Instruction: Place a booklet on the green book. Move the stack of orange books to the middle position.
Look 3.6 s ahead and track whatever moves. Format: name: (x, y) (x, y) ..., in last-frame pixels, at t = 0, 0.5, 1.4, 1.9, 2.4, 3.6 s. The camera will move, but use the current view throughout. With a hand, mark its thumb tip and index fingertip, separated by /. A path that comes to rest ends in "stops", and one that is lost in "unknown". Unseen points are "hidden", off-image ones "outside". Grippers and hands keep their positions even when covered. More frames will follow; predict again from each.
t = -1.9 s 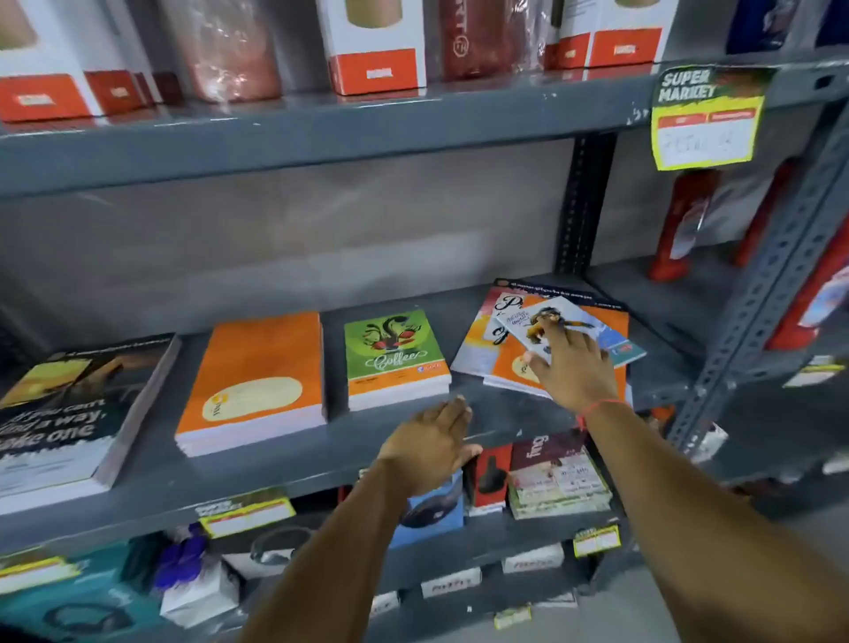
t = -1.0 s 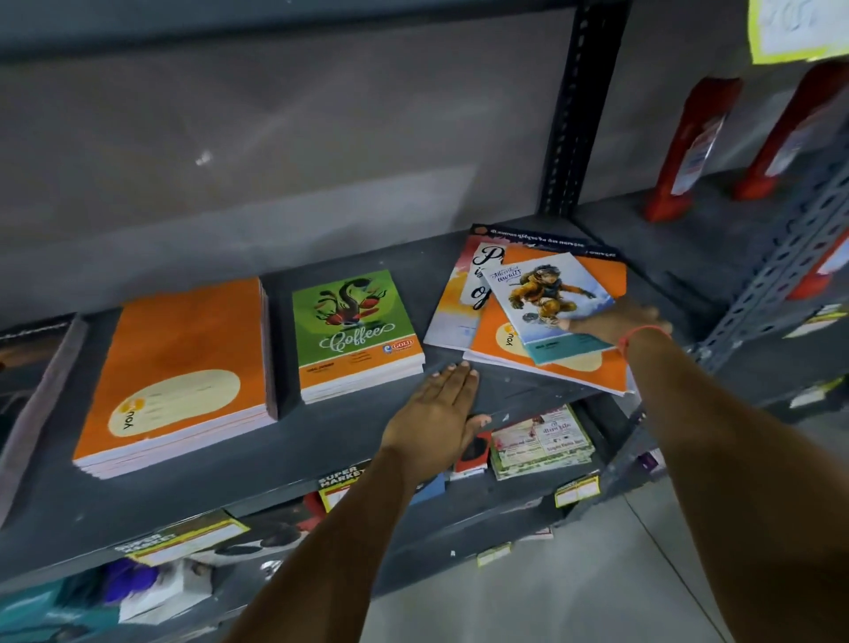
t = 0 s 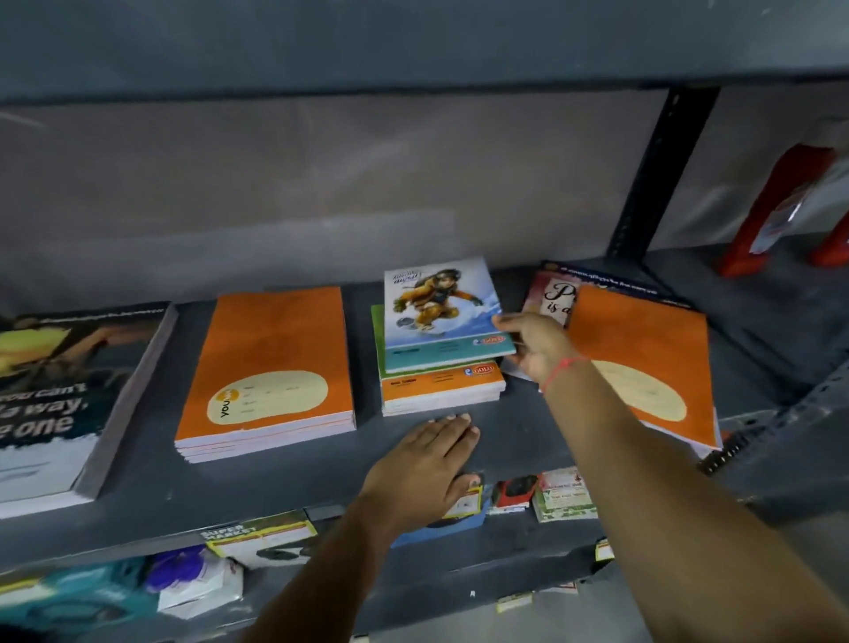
small booklet with snowboarder cover: (443, 312) (431, 338) stops
orange notebook with oval label: (641, 358) (641, 358) (644, 352) (659, 360) (455, 295) (273, 364)
left hand: (482, 464)/(481, 417) (473, 488)/(464, 468) (585, 375)/(583, 367) (599, 372)/(606, 369) (391, 338)/(388, 323) (309, 327)/(311, 340)
right hand: (489, 325)/(496, 323) (477, 342)/(481, 347) (682, 388)/(691, 387) (726, 396)/(723, 397) (510, 314)/(511, 301) (457, 321)/(454, 309)

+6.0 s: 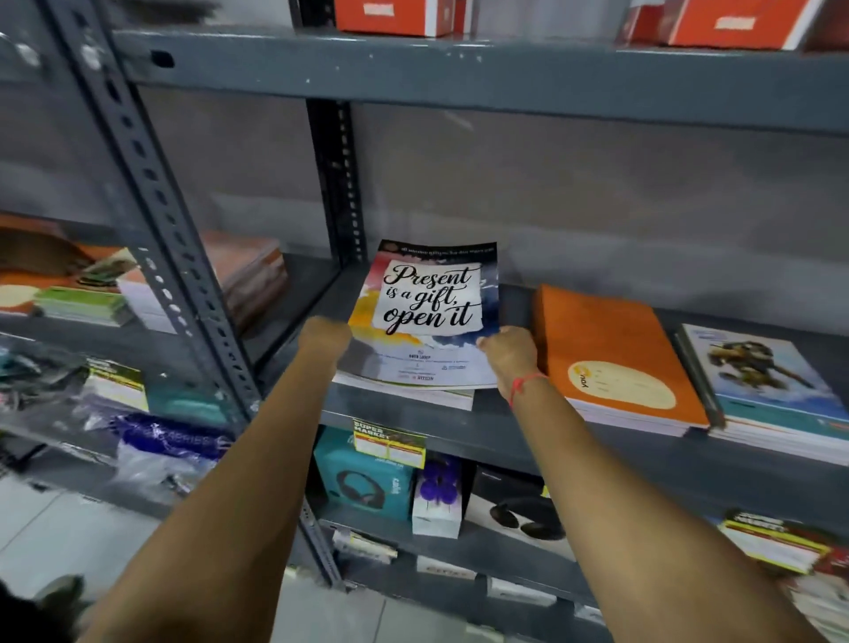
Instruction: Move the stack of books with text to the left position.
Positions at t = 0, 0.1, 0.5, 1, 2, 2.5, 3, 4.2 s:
"Present is a gift" notebook: (427, 313) (423, 316) (424, 329) (411, 330) (411, 330) (411, 330) (411, 330) hidden
"Present is a gift" notebook: outside outside outside outside outside outside (511, 297) (413, 330)
right hand: (482, 344)/(482, 347) (479, 345)/(477, 349) (480, 346)/(483, 346) (734, 342)/(707, 341) outside outside (582, 337)/(598, 332) (443, 408)/(478, 363)

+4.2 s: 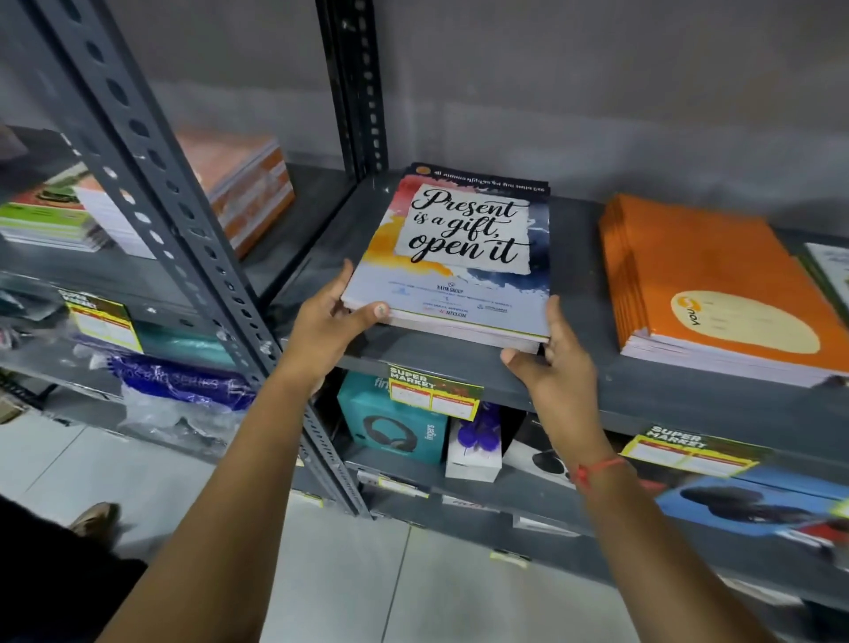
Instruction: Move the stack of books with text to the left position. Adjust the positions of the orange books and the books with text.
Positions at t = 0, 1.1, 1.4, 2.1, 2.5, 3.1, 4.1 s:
orange notebook with oval label: (723, 281) (723, 281) (723, 281) (723, 281) (723, 281) (733, 280) (736, 270)
left hand: (385, 308)/(353, 264) (363, 295)/(348, 266) (362, 296)/(350, 269) (361, 293)/(349, 269) (643, 324)/(611, 274) (669, 349)/(630, 297) (661, 334)/(633, 295)
right hand: (504, 351)/(548, 294) (518, 326)/(546, 288) (522, 325)/(546, 289) (532, 324)/(550, 288) (819, 364)/(827, 360) (812, 368)/(837, 317) (811, 361)/(834, 318)

